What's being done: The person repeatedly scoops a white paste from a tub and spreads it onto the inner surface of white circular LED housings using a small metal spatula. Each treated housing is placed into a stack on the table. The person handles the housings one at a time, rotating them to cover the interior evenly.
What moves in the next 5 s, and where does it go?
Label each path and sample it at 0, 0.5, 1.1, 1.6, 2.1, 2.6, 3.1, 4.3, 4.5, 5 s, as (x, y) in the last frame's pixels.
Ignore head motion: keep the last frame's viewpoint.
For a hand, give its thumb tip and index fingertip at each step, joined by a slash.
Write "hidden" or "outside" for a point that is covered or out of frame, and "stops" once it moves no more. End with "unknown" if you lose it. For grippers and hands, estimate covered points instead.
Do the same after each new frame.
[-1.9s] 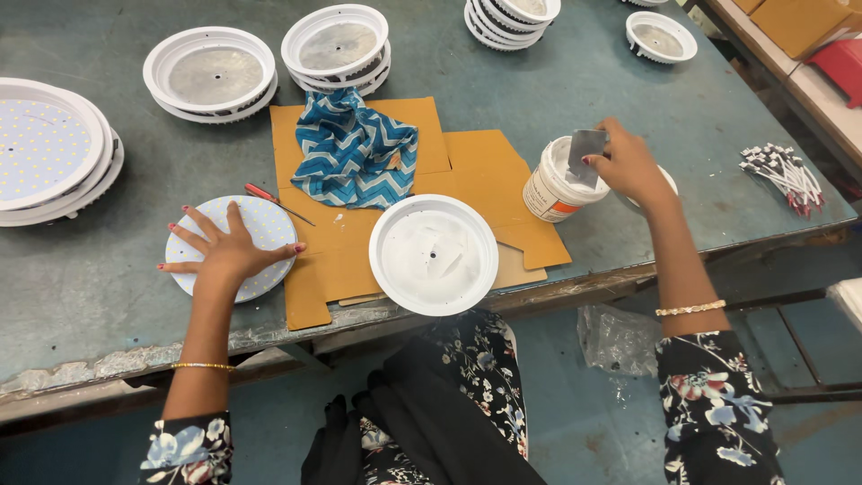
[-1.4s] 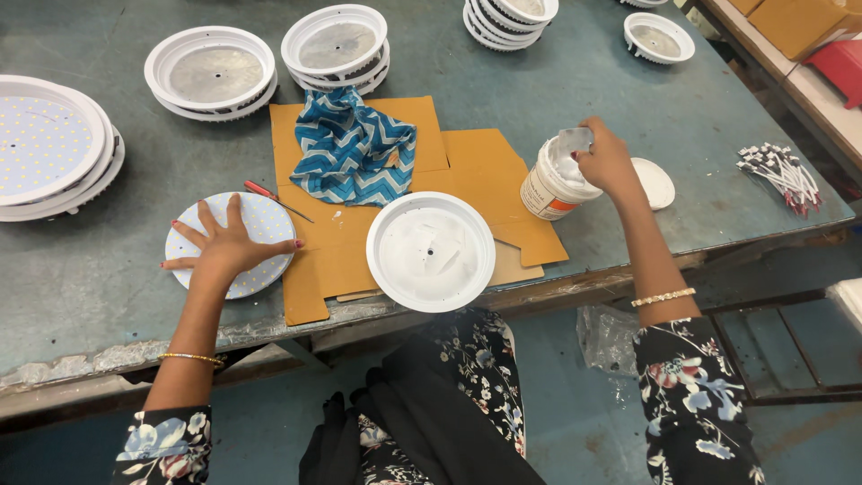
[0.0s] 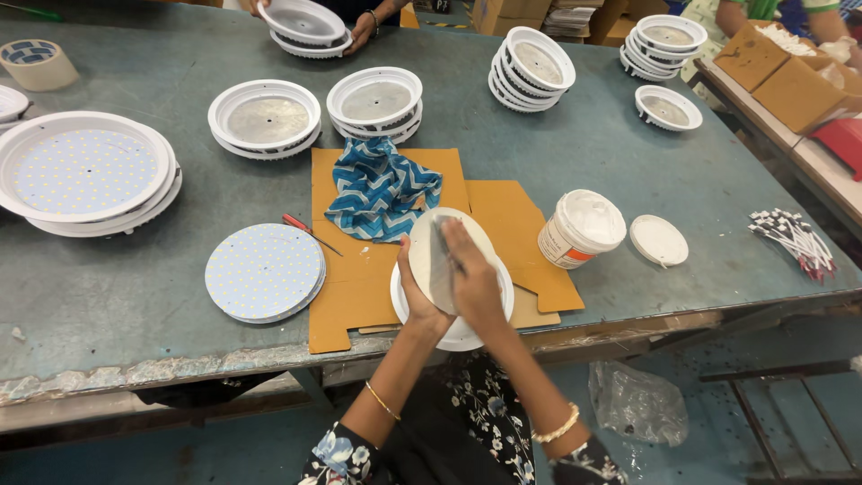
small metal spatula: (442, 249) (461, 290) (601, 207) (619, 200) (637, 184) (547, 237) (532, 266) (498, 283) (498, 313) (512, 275)
round LED board: (450, 260) (448, 273) (448, 282) (470, 274) (524, 272) (514, 264) (482, 270) stops
left hand: (400, 244)/(445, 228) (401, 250)/(446, 239) (397, 253)/(442, 242) (420, 242)/(467, 234) (479, 244)/(524, 242) (467, 240)/(513, 232) (442, 259)/(486, 252) (465, 249)/(492, 251) (452, 232)/(493, 239) (452, 236)/(489, 240)
right hand: (456, 259)/(446, 223) (479, 307)/(460, 279) (608, 209)/(601, 197) (621, 202)/(619, 191) (648, 187)/(640, 178) (560, 250)/(548, 225) (539, 270)/(536, 271) (503, 296)/(494, 274) (507, 316)/(491, 294) (528, 292)/(514, 265)

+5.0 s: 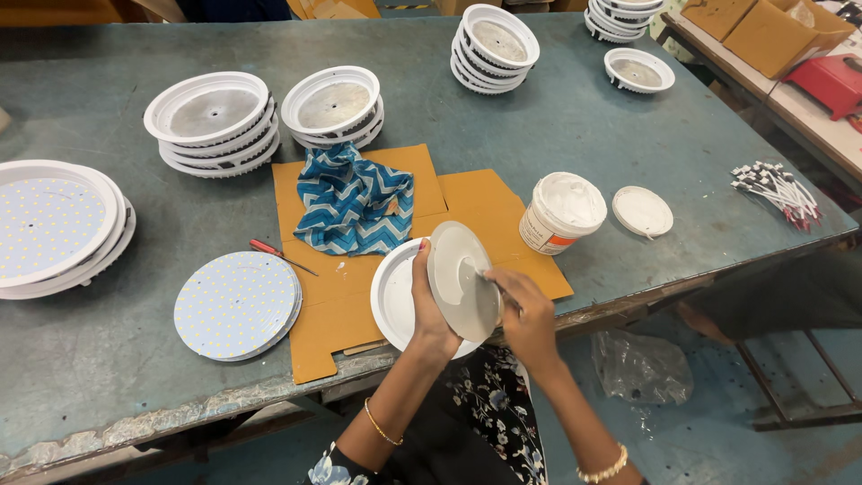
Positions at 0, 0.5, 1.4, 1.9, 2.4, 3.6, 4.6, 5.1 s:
small metal spatula: (490, 280) (504, 293) (499, 270) (484, 300) (483, 266) (480, 322) (481, 317) (474, 285)
round LED board: (463, 280) (463, 273) (454, 269) (447, 270) (456, 280) (447, 287) (436, 294) (442, 293)
left hand: (421, 248)/(462, 245) (431, 252)/(468, 248) (429, 273)/(444, 230) (425, 277)/(437, 233) (434, 279)/(449, 244) (397, 265)/(444, 250) (385, 280)/(429, 257) (407, 292)/(433, 263)
right hand: (509, 295)/(490, 270) (503, 299)/(497, 281) (491, 269)/(494, 265) (472, 302)/(473, 295) (474, 267)/(474, 257) (485, 324)/(471, 304) (484, 324)/(476, 303) (465, 293)/(462, 272)

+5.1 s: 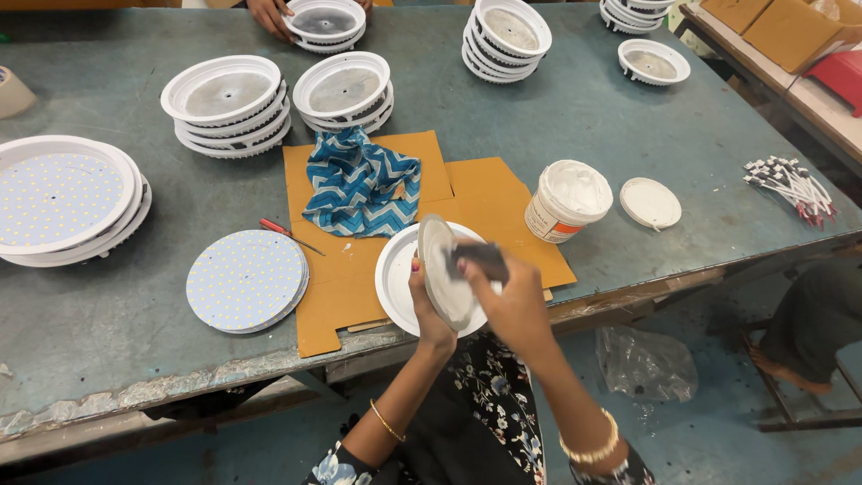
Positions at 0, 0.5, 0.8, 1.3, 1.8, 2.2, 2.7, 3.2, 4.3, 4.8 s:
small metal spatula: (475, 261) (468, 293) (531, 246) stops
round LED board: (444, 272) (433, 268) (444, 252) (440, 277) (408, 281) (72, 357) outside outside hidden hidden
white circular LED housing: (436, 280) (436, 280) (436, 280) (436, 280) (409, 282) (69, 356) outside outside hidden hidden
white circular LED housing: (222, 90) (222, 90) (222, 90) (222, 90) (222, 90) (222, 90) (222, 90) (217, 90) (438, 264) (437, 267)
left hand: (410, 269)/(437, 243) (381, 255)/(426, 235) (459, 291)/(451, 236) (432, 275)/(408, 234) (357, 303)/(343, 267) (23, 429)/outside outside (248, 114)/(168, 82) (364, 224)/(364, 218) (391, 243)/(389, 228)
right hand: (466, 268)/(464, 249) (468, 298)/(452, 280) (527, 248)/(528, 236) (527, 252)/(529, 242) (525, 255)/(531, 243) (525, 258)/(531, 243) (523, 259)/(526, 244) stops

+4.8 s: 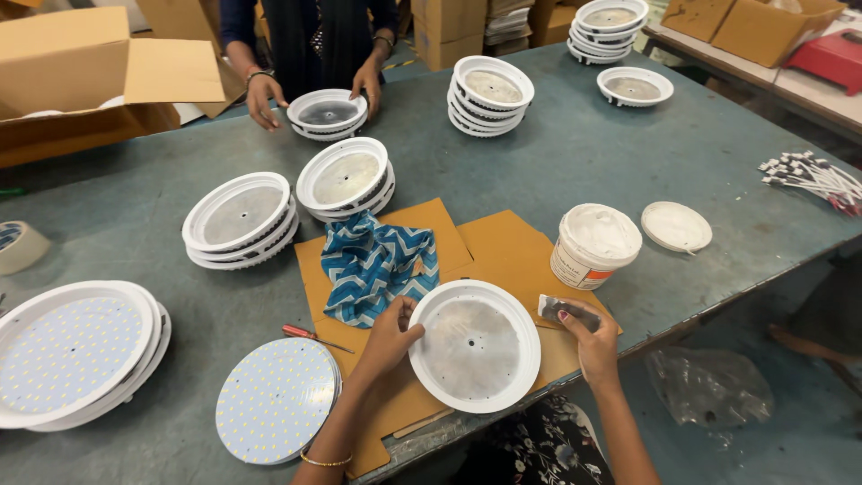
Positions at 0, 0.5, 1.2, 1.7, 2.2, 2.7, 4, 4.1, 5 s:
small metal spatula: (566, 311) (564, 313) (560, 311) (565, 310) (567, 309) (487, 328) (470, 394) (478, 392) (615, 212)
white circular LED housing: (474, 345) (465, 347) (464, 346) (461, 346) (461, 350) (444, 355) stops
left hand: (421, 328)/(416, 313) (417, 322)/(402, 309) (414, 321)/(401, 320) (413, 319)/(401, 317) (413, 318)/(409, 322) (398, 315)/(426, 316) stops
right hand: (561, 315)/(558, 302) (561, 314)/(560, 304) (556, 315)/(557, 304) (565, 313)/(567, 301) (569, 312)/(571, 298) (496, 331)/(491, 313) (469, 399)/(460, 378) (474, 397)/(462, 380) (621, 213)/(621, 200)

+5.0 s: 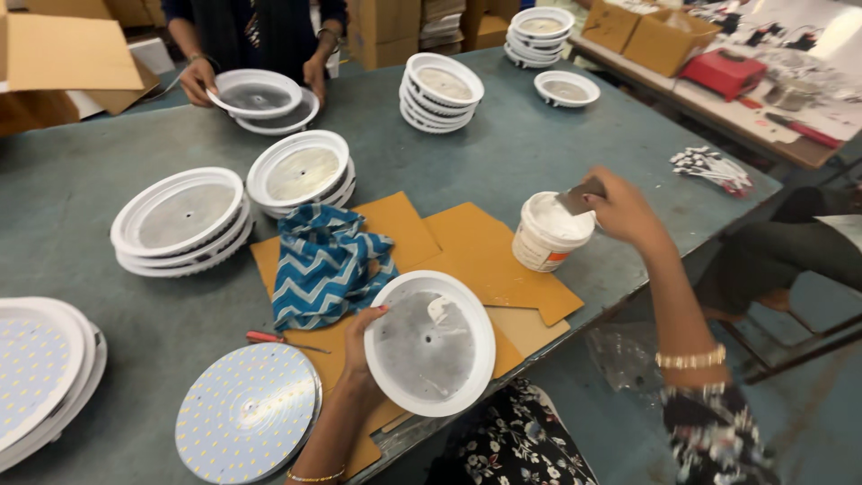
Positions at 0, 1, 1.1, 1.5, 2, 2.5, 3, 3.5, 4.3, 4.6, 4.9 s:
small metal spatula: (579, 197) (568, 196) (570, 194) (564, 199) (537, 230) (448, 330) (492, 328) (485, 318) (487, 413) (494, 333) (498, 369)
white circular LED housing: (430, 342) (429, 343) (429, 342) (429, 343) (427, 342) (427, 343) (456, 359) (486, 373) (466, 346) stops
left hand: (380, 311)/(405, 305) (379, 309)/(403, 305) (379, 308)/(403, 304) (379, 309)/(401, 305) (374, 308)/(402, 306) (377, 314)/(396, 302) (419, 345)/(414, 301) (468, 350)/(452, 313) (430, 299)/(434, 284) (432, 297)/(435, 283) (435, 307)/(433, 290)
right hand: (585, 197)/(583, 186) (555, 200)/(564, 184) (561, 202)/(566, 181) (559, 205)/(564, 186) (546, 231)/(550, 220) (464, 363)/(444, 335) (493, 323)/(495, 332) (481, 326)/(478, 316) (496, 408)/(467, 396) (502, 343)/(488, 326) (500, 376)/(488, 356)

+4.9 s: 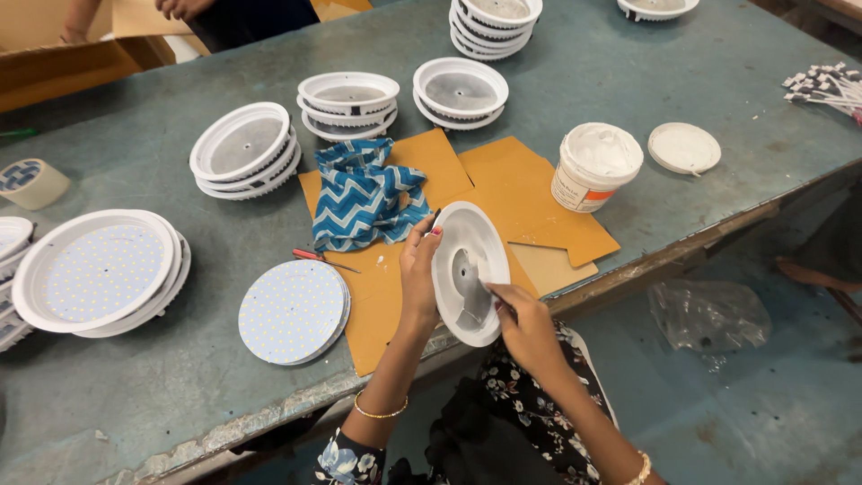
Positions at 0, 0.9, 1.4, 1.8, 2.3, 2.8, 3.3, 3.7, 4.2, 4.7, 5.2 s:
small metal spatula: (498, 298) (478, 277) (486, 253) (462, 292) (472, 297) (485, 255) (499, 298) (470, 334) (424, 279) (462, 311) (463, 331)
white circular LED housing: (470, 273) (458, 287) (460, 287) (457, 284) (455, 285) (456, 287) (456, 290) (459, 300) (452, 299) (452, 294) (455, 293)
left hand: (436, 233)/(440, 218) (421, 260)/(418, 238) (421, 259)/(418, 237) (418, 256)/(417, 237) (414, 256)/(414, 237) (416, 264)/(413, 243) (415, 269)/(410, 246) (423, 289)/(416, 261) (400, 280)/(408, 259) (397, 270)/(409, 252) (403, 269)/(413, 251)
right hand: (499, 304)/(491, 285) (489, 284)/(471, 267) (482, 260)/(486, 253) (469, 302)/(447, 284) (481, 304)/(458, 288) (487, 263)/(473, 248) (502, 310)/(486, 297) (467, 340)/(460, 324) (428, 280)/(426, 267) (482, 321)/(455, 309) (477, 334)/(458, 319)

